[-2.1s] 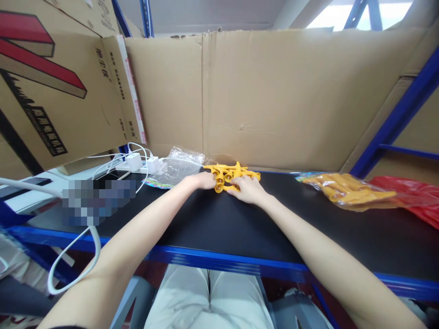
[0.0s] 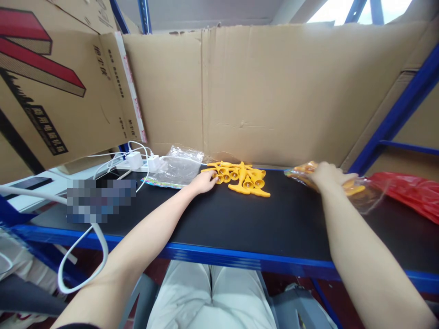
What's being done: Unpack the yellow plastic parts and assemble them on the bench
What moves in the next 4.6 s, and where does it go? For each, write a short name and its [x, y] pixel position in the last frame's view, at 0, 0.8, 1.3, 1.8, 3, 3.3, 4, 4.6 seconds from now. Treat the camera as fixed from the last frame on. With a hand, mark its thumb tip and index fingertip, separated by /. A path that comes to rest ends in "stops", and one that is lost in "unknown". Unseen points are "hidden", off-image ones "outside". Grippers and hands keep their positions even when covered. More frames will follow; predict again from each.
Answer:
clear plastic bag with colorful header: hidden [254, 152] [232, 176] [227, 170] [234, 159] [235, 154] [236, 146] [225, 155]
left hand: [217, 178]/[217, 176] [224, 176]/[220, 163] [220, 179]/[227, 165] [220, 173]/[222, 167] [222, 158]/[226, 156] [220, 156]/[224, 147] [226, 156]/[221, 137] [204, 143]/[206, 147]

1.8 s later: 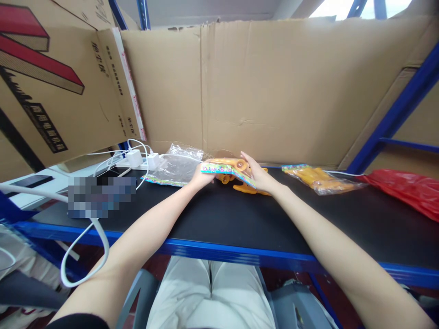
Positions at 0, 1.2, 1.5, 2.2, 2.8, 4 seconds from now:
clear plastic bag with colorful header: [226, 167] [232, 156] [233, 151] [233, 142] [223, 152] [230, 169]
left hand: [219, 170]/[221, 164] [221, 156]/[226, 154] [219, 153]/[224, 144] [225, 153]/[221, 134] [203, 141]/[206, 145] [211, 151]/[211, 161]
right hand: [238, 178]/[239, 153] [255, 147]/[248, 143] [258, 145]/[251, 134] [254, 149]/[251, 130] [255, 162]/[241, 159] [249, 157]/[249, 159]

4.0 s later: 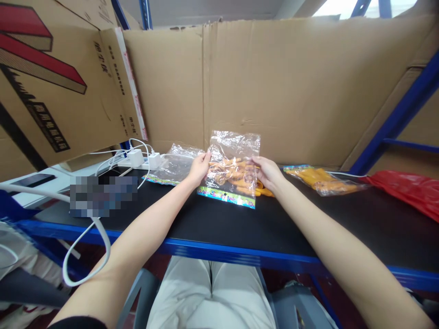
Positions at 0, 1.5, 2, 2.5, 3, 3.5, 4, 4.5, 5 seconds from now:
clear plastic bag with colorful header: [232, 169] [231, 178] [231, 177] [243, 161] [246, 163] [249, 158] [202, 145] [183, 165] [184, 164]
left hand: [213, 151]/[212, 161] [209, 153]/[204, 161] [205, 151]/[206, 156] [227, 166]/[223, 174] [223, 165]/[220, 168] [239, 191]/[254, 173] [190, 168]/[206, 162] [189, 184]/[192, 174] [185, 179]/[189, 170]
right hand: [250, 157]/[251, 160] [249, 156]/[249, 162] [249, 156]/[246, 159] [269, 149]/[265, 150] [271, 150]/[271, 154] [277, 150]/[276, 152] [269, 152]/[269, 150] [241, 174]/[241, 170] [240, 178]/[240, 174]

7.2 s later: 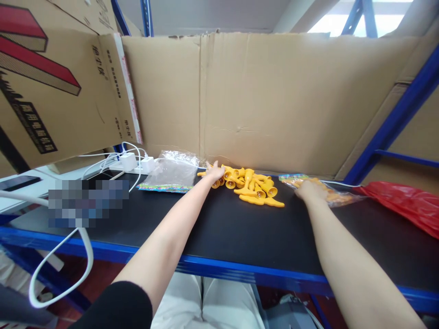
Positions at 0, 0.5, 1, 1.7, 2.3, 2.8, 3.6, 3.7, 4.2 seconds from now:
clear plastic bag with colorful header: [321, 191] [322, 192] [323, 194] [312, 175] [236, 176] [238, 173] [241, 170] [239, 171] [228, 171]
pile of yellow plastic parts: [246, 185] hidden hidden [267, 193] stops

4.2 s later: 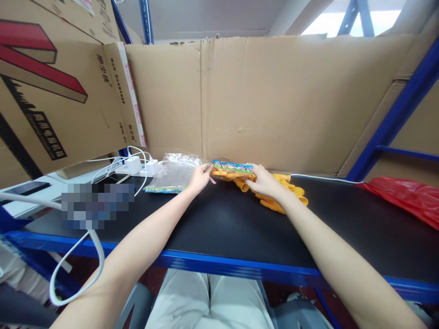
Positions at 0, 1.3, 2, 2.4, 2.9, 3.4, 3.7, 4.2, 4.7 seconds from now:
clear plastic bag with colorful header: [233, 171] [235, 160] [233, 141] [226, 126] [222, 165] [232, 167] [232, 166] [228, 170] [226, 170]
left hand: [214, 164]/[216, 168] [222, 151]/[223, 152] [221, 130]/[222, 135] [193, 123]/[204, 127] [205, 166]/[204, 172] [211, 165]/[212, 172] [209, 166]/[211, 170] [211, 161]/[209, 168] [210, 161]/[209, 168]
right hand: [244, 177]/[240, 171] [247, 145]/[246, 150] [250, 117]/[246, 122] [250, 138]/[242, 127] [240, 180]/[229, 176] [246, 165]/[248, 166] [251, 165]/[254, 166] [248, 163]/[250, 166] [246, 163]/[249, 168]

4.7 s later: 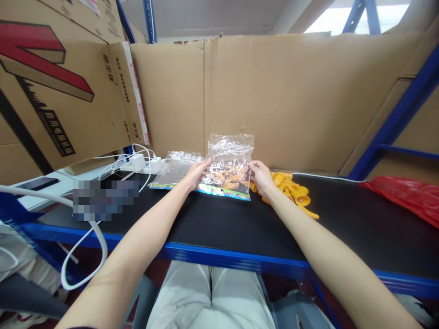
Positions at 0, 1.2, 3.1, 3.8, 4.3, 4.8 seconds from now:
clear plastic bag with colorful header: [228, 167] [229, 171] [232, 177] [229, 165] [228, 160] [236, 153]
left hand: [213, 158]/[211, 166] [213, 158]/[211, 168] [208, 159]/[208, 167] [207, 159]/[207, 167] [204, 159]/[204, 162] [238, 187]/[254, 173]
right hand: [247, 160]/[250, 166] [247, 162]/[248, 170] [255, 158]/[251, 163] [252, 158]/[251, 164] [251, 161]/[250, 164] [258, 156]/[256, 160]

